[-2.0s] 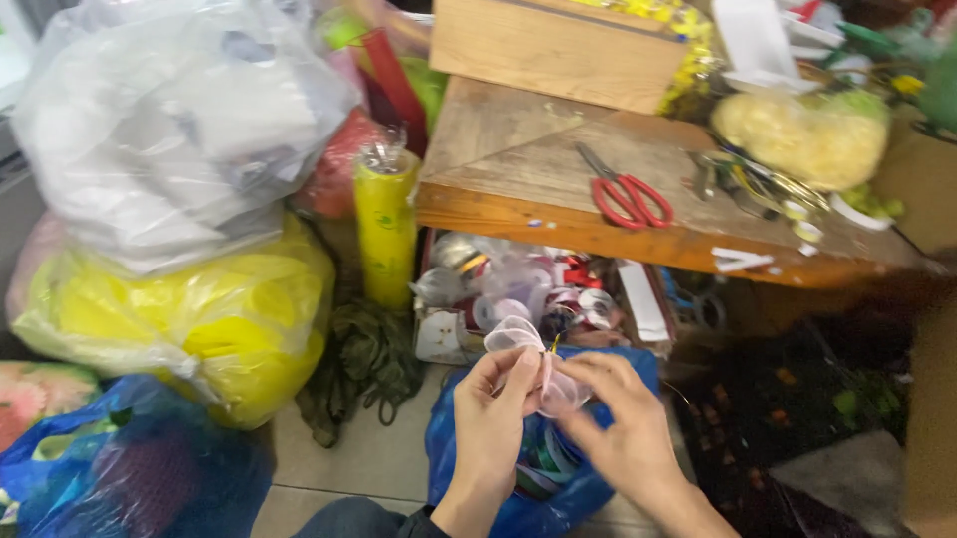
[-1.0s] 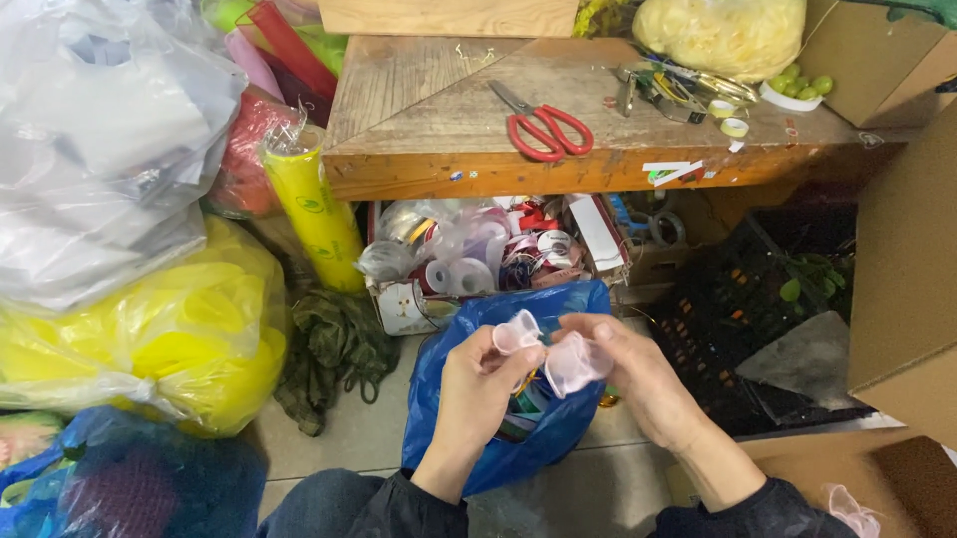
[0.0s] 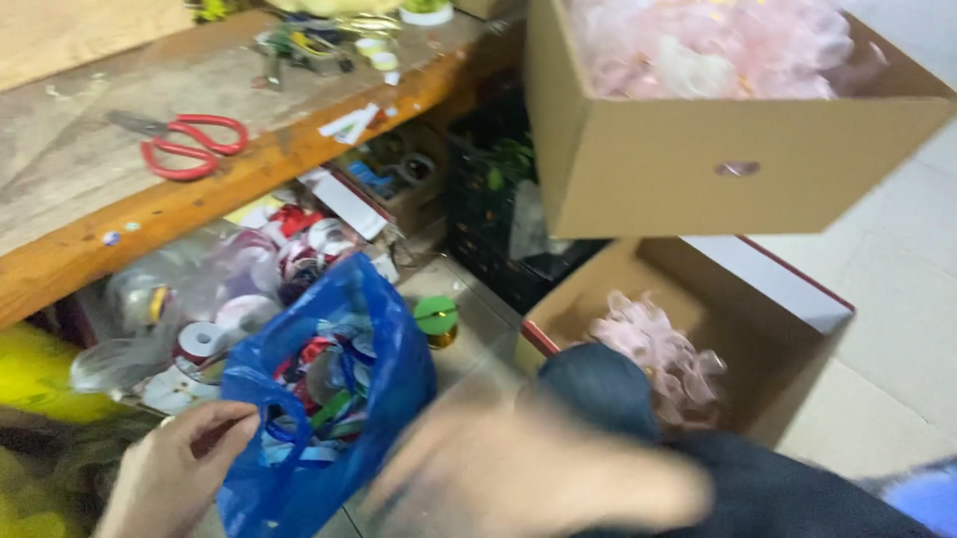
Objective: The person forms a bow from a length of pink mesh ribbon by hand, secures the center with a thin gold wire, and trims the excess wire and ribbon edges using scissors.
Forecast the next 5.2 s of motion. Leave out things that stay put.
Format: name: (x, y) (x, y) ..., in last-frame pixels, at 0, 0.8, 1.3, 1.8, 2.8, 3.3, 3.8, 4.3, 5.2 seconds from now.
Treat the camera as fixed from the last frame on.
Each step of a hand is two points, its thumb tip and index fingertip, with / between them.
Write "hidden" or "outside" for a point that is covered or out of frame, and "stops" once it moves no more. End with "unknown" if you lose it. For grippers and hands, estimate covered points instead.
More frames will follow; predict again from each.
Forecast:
blue plastic bag of ribbons: (326, 396) (284, 391) (301, 393) (348, 375) (357, 374) (355, 378) (310, 366) (305, 351) (299, 252)
left hand: (251, 427)/(254, 421) (294, 514)/(291, 480) (300, 468)/(295, 458) (321, 480)/(321, 475) (284, 472)/(305, 419) (260, 421)/(241, 382) (225, 409)/(197, 365) (238, 320)/(210, 297) (228, 300)/(230, 299)

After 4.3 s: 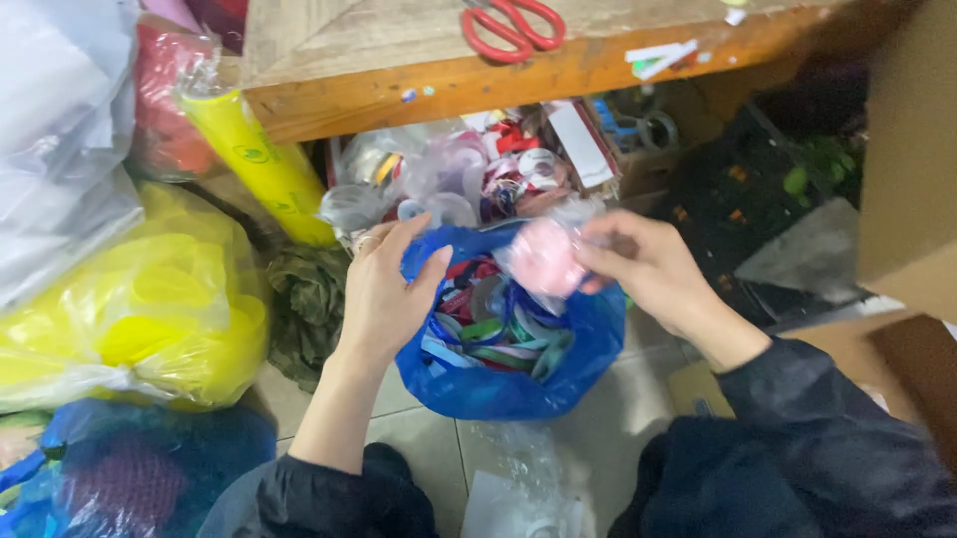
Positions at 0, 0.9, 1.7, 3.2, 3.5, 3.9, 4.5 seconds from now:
blue plastic bag of ribbons: (505, 321) (523, 219) (510, 218) (518, 276) stops
roll of pink mesh ribbon: (544, 257) hidden (581, 249) (555, 239) (545, 220) (532, 227) (525, 236)
clear plastic wrapper: (556, 239) hidden hidden (559, 228) (550, 212) (538, 217) (545, 227)
left hand: (447, 251)/(428, 215) (433, 218)/(433, 217) (429, 199)/(430, 197) (576, 258)/(559, 205) (510, 200)/(546, 221) (536, 214)/(533, 202) (535, 241)/(508, 194)
right hand: (578, 248)/(575, 238) (437, 281)/(440, 267) (568, 219)/(580, 212) (584, 203)/(575, 204) (593, 202)/(586, 202) (592, 210)/(587, 215) (656, 189)/(644, 165)

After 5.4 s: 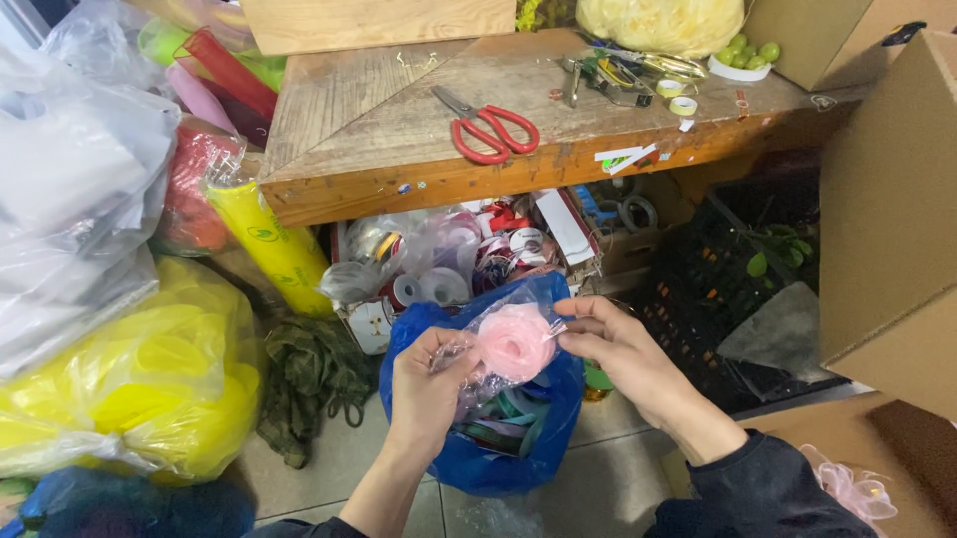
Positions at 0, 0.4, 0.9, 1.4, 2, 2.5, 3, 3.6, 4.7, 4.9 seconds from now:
red-handled scissors: (486, 129) (486, 129) (486, 129) (486, 129) (486, 129) (496, 136) (590, 236) (611, 370) (631, 362) (652, 369)
roll of pink mesh ribbon: (516, 341) (544, 346) (607, 304) (546, 345) (412, 315) (258, 308) (306, 293) (357, 307) (399, 321) (377, 328)
clear plastic wrapper: (493, 347) (491, 371) hidden hidden hidden hidden hidden hidden hidden hidden
left hand: (479, 348)/(475, 349) (500, 372)/(485, 360) (523, 505)/(529, 456) (510, 345)/(463, 283) (445, 322)/(446, 293) (333, 285)/(367, 264) (362, 266)/(350, 280) (386, 281)/(370, 281) (450, 322)/(410, 290) (439, 334)/(395, 294)
right hand: (563, 341)/(552, 311) (543, 366)/(546, 292) (583, 350)/(609, 262) (553, 383)/(547, 300) (525, 245)/(521, 211) (511, 154)/(529, 145) (599, 279)/(590, 246) (601, 426)/(628, 356) (619, 402)/(629, 371) (647, 393)/(628, 367)

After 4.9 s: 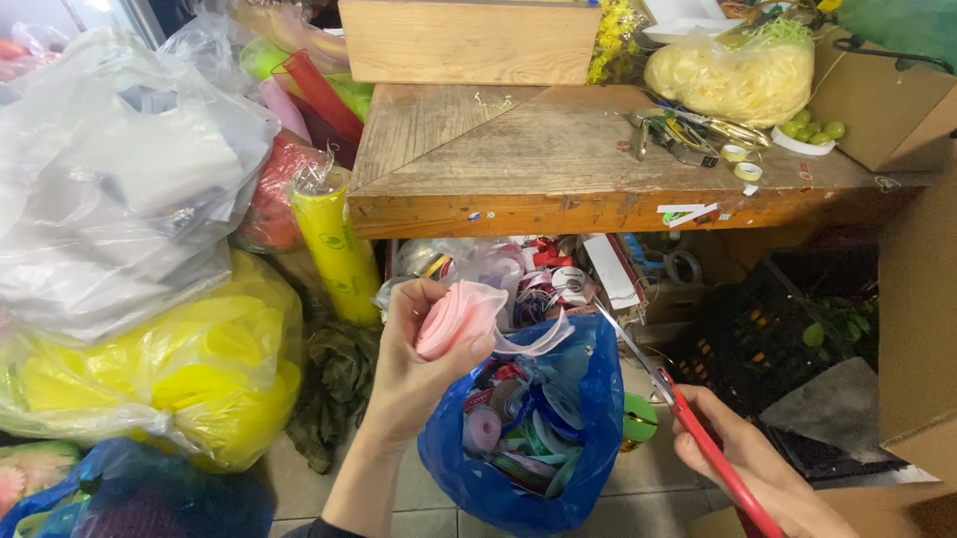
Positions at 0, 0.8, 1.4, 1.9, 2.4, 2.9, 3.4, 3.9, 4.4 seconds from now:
red-handled scissors: (682, 409) (661, 424) (563, 184) (543, 156) (543, 156) (543, 156) (543, 156) (543, 156) (529, 159)
roll of pink mesh ribbon: (456, 321) (482, 341) (393, 303) (449, 305) (642, 493) (642, 493) (666, 416) (678, 378) hidden
length of pink mesh ribbon: hidden hidden hidden hidden (608, 352) (589, 352) (518, 323) (458, 281) (488, 343)
left hand: (489, 343)/(450, 302) (510, 367)/(478, 319) (394, 286)/(423, 273) (455, 301)/(471, 297) (615, 430)/(608, 435) (584, 371)/(591, 362) (514, 329)/(529, 335) (464, 309)/(467, 295) (504, 343)/(515, 347)
right hand: (674, 434)/(655, 408) (651, 452)/(658, 448) (554, 194)/(580, 178) (506, 344)/(501, 318) (622, 315)/(616, 303) (623, 355)/(626, 319) outside (667, 403)/(670, 390) (529, 201)/(524, 195)

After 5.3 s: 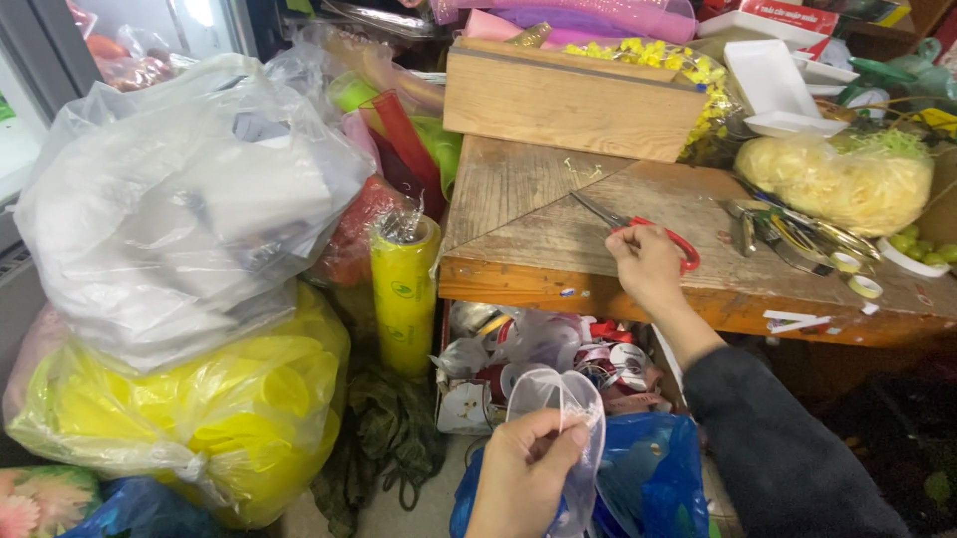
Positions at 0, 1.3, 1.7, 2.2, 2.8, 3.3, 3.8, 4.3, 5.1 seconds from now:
length of pink mesh ribbon: (559, 426) (658, 498) (633, 491) (628, 479) (648, 493) (668, 453) (653, 482) (636, 478) (665, 487)
thin gold wire: hidden (722, 480) (756, 466) (729, 474) (749, 447) (690, 469) (708, 469) (682, 486) (681, 482)
left hand: (583, 429)/(589, 439) (656, 492)/(660, 482) (648, 483)/(637, 482) (641, 474)/(629, 482) (666, 501)/(660, 495) (653, 503)/(657, 501) (663, 497)/(661, 483) (654, 489)/(647, 469) (665, 488)/(671, 467)
right hand: (612, 245)/(613, 254) (726, 483)/(726, 493) (776, 471)/(761, 480) (749, 471)/(753, 492) (760, 451)/(746, 459) (708, 470)/(706, 474) (727, 471)/(710, 480) (701, 493)/(692, 495) (692, 491)/(689, 493)

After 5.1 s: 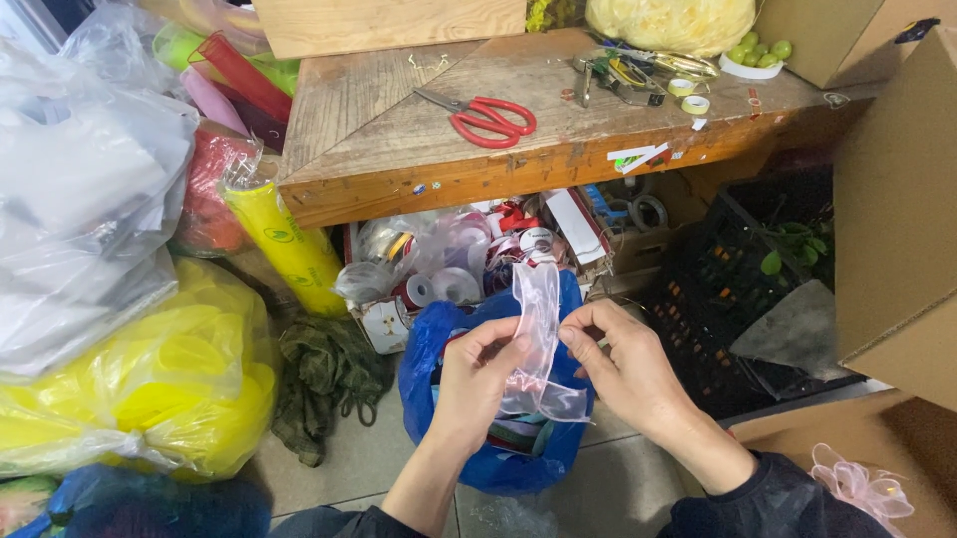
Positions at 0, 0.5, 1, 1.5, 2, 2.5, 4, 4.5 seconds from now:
length of pink mesh ribbon: (535, 338) (533, 341) (537, 344) (543, 342) (552, 353) (662, 263) (559, 346) (562, 345)
left hand: (532, 339)/(540, 320) (527, 338)/(523, 315) (534, 349)/(532, 315) (541, 353)/(531, 302) (546, 354)/(533, 307) (539, 391)/(550, 374) (527, 359)/(535, 309) (534, 361)/(537, 308)
right hand: (565, 335)/(565, 338) (562, 331)/(560, 341) (551, 339)/(549, 349) (550, 349)/(524, 331) (554, 336)/(545, 321) (670, 249)/(661, 244) (556, 329)/(547, 330) (543, 333)/(534, 337)

